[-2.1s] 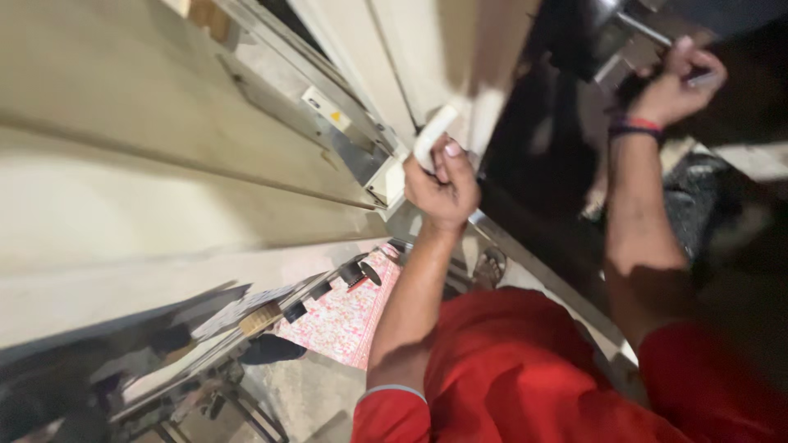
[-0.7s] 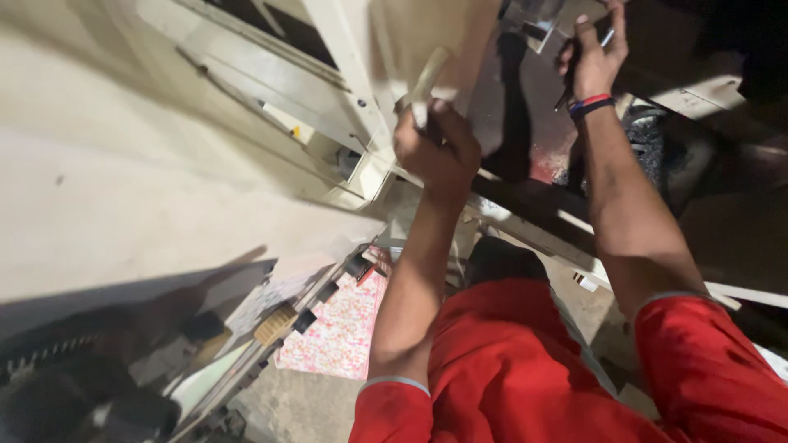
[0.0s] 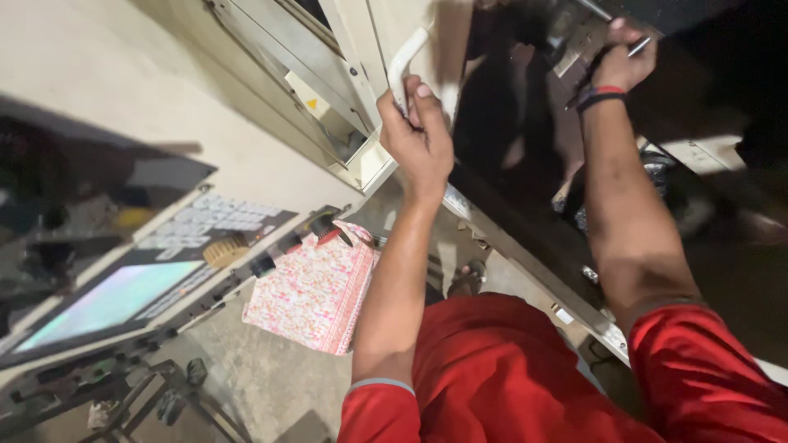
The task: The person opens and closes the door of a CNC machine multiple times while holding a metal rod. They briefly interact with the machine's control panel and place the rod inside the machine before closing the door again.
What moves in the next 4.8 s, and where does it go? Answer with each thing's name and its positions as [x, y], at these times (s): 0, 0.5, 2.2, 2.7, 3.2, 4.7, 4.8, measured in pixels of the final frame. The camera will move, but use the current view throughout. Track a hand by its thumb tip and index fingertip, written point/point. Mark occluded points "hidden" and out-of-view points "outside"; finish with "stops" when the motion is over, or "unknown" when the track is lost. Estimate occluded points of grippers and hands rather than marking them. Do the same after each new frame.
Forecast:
cream sliding machine door with white handle: [400, 43] [457, 99] hidden hidden hidden [696, 307] [696, 307]
machined steel rod: [634, 49] [541, 301] outside outside hidden hidden hidden
left hand: [422, 91]/[415, 82] [500, 155]/[494, 146] unknown
right hand: outside/[636, 4] [523, 292]/[526, 288] outside outside outside outside outside

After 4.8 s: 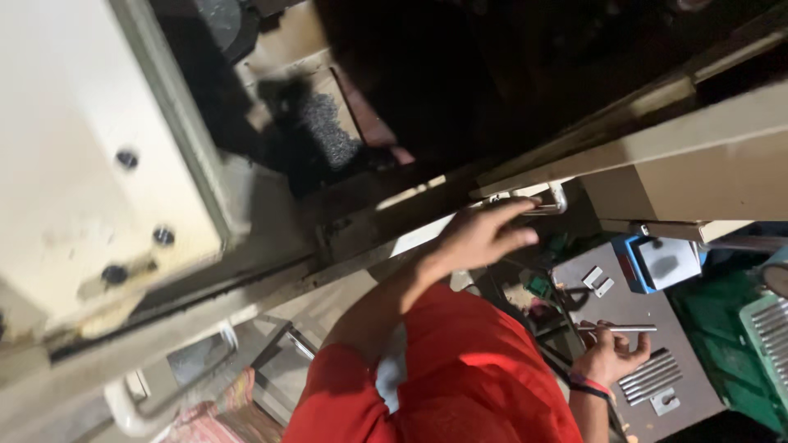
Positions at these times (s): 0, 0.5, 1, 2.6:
cream sliding machine door with chrome handle: [689, 135] [683, 188] [683, 188] [653, 186]
steel rod: [618, 327] [604, 329] [544, 276] hidden
machined steel rod: hidden hidden [405, 137] [391, 48]
left hand: [527, 235]/[531, 199] outside [384, 118]/[392, 120] [401, 13]/[390, 17]
right hand: [605, 323]/[649, 327] [580, 338]/[631, 332] [540, 302]/[556, 282] [618, 190]/[621, 183]

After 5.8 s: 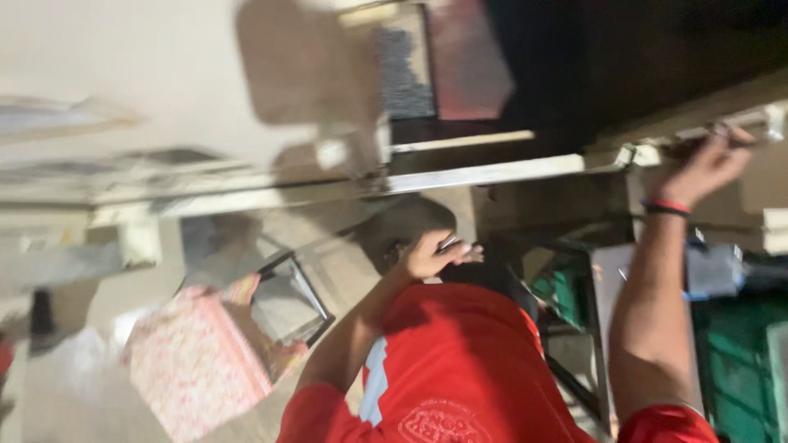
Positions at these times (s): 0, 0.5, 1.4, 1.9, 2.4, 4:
cream sliding machine door with white handle: [160, 86] [160, 86] [160, 86] [160, 86] [160, 86] [156, 175]
cream sliding machine door with chrome handle: [745, 123] [659, 123] [520, 124] [490, 108] [478, 123] [580, 49]
machined steel rod: [453, 247] [121, 368] [199, 314] [334, 269] [363, 236] [769, 402]
left hand: [462, 243]/[457, 250] [101, 353]/[135, 344] [191, 296]/[204, 299] [341, 257]/[336, 259] [378, 230]/[372, 218] [238, 122]/[185, 130]

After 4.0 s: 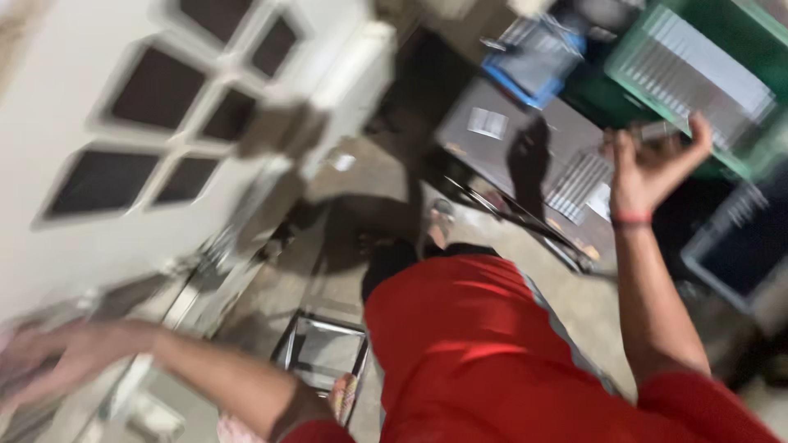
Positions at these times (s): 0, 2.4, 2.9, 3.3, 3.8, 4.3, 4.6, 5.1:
cream sliding machine door with white handle: [49, 412] hidden hidden outside outside outside outside outside
cream sliding machine door with chrome handle: [135, 123] [135, 123] [135, 123] [135, 123] [135, 123] [94, 6] outside outside
steel rod: hidden [568, 164] [557, 152] [506, 180] [301, 214] [138, 256] [154, 243] [156, 241]
right hand: [623, 141]/[692, 123] [537, 175]/[550, 162] [539, 164]/[562, 149] [504, 187]/[511, 170] [292, 231]/[286, 218] [114, 272]/[100, 258] [136, 256]/[123, 244] [133, 259]/[117, 241]

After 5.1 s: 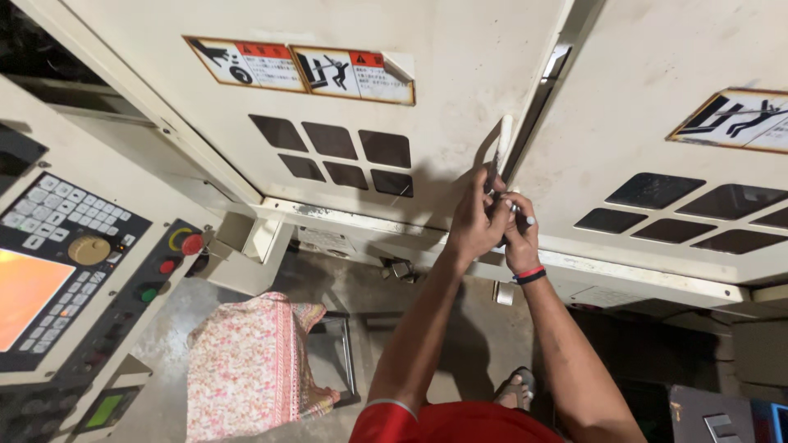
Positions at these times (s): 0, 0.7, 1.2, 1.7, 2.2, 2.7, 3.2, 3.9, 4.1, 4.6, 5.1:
cream sliding machine door with white handle: [351, 111] [353, 122] [361, 134] [358, 127] [357, 124] [351, 123] [353, 122] [357, 124] [361, 130] [350, 133] [352, 136]
cream sliding machine door with chrome handle: [683, 148] [667, 160] [652, 159] [649, 156] [578, 177] [572, 189] [571, 186] [574, 186] [591, 170] [670, 169] [675, 185]
left hand: [506, 201]/[488, 166] [508, 202]/[488, 165] [507, 203]/[489, 165] [510, 200]/[490, 163] [510, 193]/[489, 151] [511, 191]/[488, 150] [515, 191]/[491, 144] [515, 195]/[496, 155] [513, 199]/[495, 163] [509, 211]/[487, 169] [507, 209]/[488, 170]
right hand: [505, 214]/[504, 198] [506, 212]/[508, 196] [505, 211]/[511, 194] [507, 211]/[512, 193] [503, 207]/[513, 190] [507, 203]/[515, 188] [508, 201]/[515, 187] [509, 210]/[518, 191] [508, 217]/[521, 193] [508, 219]/[514, 199] [509, 221]/[515, 199]

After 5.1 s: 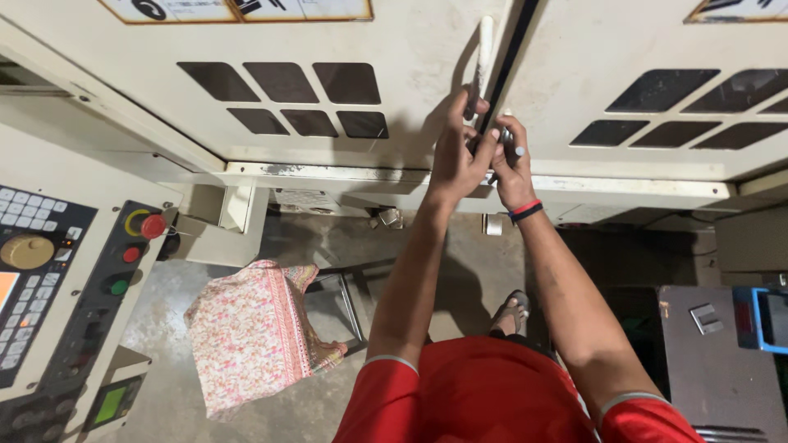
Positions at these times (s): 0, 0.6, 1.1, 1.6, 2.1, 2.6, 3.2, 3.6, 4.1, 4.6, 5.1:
cream sliding machine door with white handle: [308, 68] [309, 83] [311, 83] [308, 80] [304, 67] [304, 56] [305, 59] [304, 58] [305, 58] [305, 60] [306, 76]
cream sliding machine door with chrome handle: [665, 80] [643, 79] [652, 77] [652, 76] [671, 64] [678, 57] [684, 57] [685, 57] [692, 60] [698, 61] [658, 67]
left hand: [492, 131]/[468, 89] [494, 131]/[467, 86] [493, 131]/[466, 88] [493, 132]/[467, 87] [492, 130]/[466, 86] [491, 130]/[465, 85] [491, 130]/[466, 86] [489, 130]/[462, 85] [493, 130]/[465, 86] [508, 129]/[473, 85] [501, 129]/[476, 91]
right hand: [495, 144]/[499, 119] [497, 143]/[502, 116] [498, 143]/[503, 117] [497, 144]/[503, 117] [497, 143]/[503, 116] [495, 142]/[501, 114] [496, 142]/[502, 113] [498, 141]/[504, 113] [508, 142]/[516, 114] [507, 142]/[522, 112] [484, 151]/[501, 117]

